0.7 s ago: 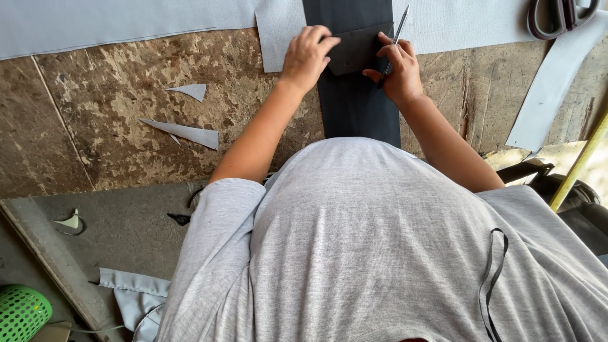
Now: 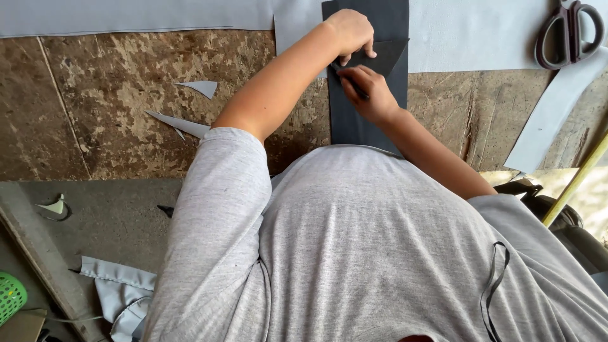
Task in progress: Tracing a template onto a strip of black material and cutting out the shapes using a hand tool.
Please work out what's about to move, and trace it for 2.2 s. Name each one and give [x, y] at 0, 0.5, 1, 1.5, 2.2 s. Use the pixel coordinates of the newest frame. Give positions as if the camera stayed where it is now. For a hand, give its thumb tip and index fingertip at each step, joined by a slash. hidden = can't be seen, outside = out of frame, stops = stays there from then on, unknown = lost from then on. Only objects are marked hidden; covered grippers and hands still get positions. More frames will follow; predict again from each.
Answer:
black pen: [352, 83] [365, 97] [417, 82] [428, 48] [446, 81]
left hand: [351, 59]/[363, 56] [354, 48]/[367, 49] [364, 46]/[364, 53] [367, 45]/[368, 41] [347, 73]/[361, 35]
right hand: [343, 79]/[338, 72] [361, 92]/[354, 92] [415, 74]/[401, 81] [429, 41]/[416, 42] [439, 75]/[434, 67]

